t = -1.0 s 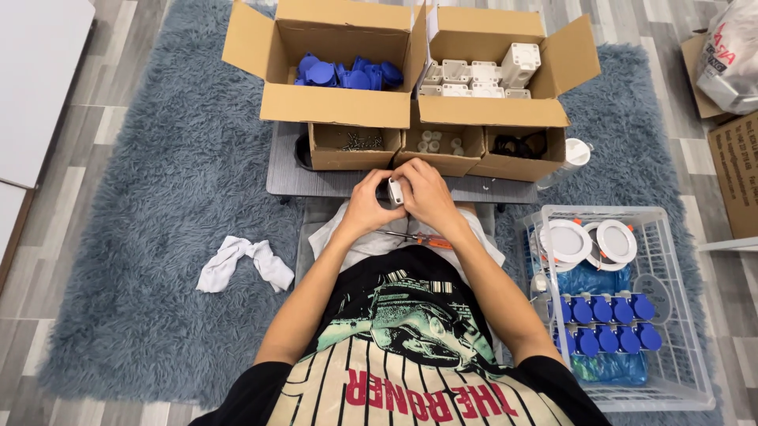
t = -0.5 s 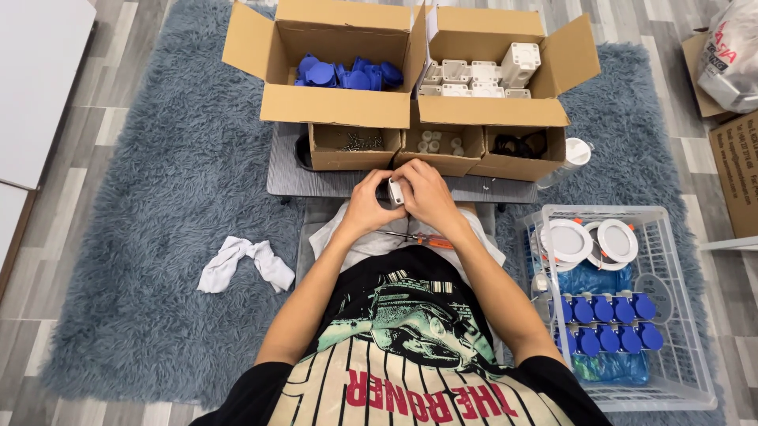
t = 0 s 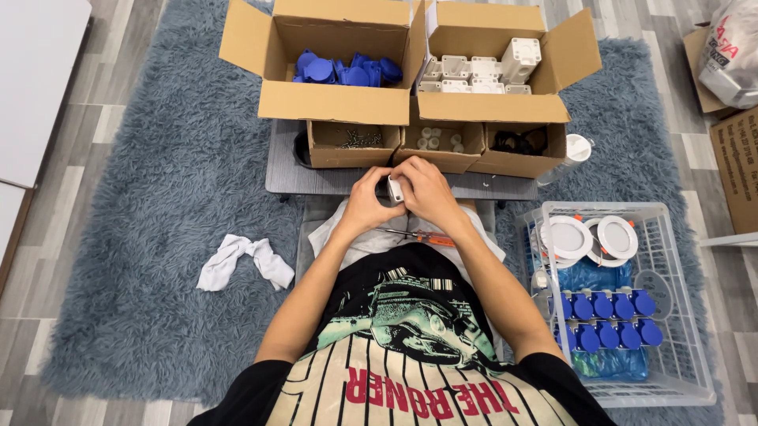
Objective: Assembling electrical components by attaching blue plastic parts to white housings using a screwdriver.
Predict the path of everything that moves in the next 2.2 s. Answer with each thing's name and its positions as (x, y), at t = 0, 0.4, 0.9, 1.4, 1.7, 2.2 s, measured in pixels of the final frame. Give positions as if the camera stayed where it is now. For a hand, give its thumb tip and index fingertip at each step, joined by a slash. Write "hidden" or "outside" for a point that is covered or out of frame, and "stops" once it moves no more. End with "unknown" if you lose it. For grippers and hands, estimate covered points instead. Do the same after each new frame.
white plastic housing: (394, 188) (395, 189) (400, 186) (396, 191) (397, 189) (413, 193)
right hand: (401, 180)/(396, 179) (402, 178)/(396, 177) (412, 176)/(407, 173) (425, 186)/(422, 180) (427, 183)/(423, 178) (437, 192)/(427, 178)

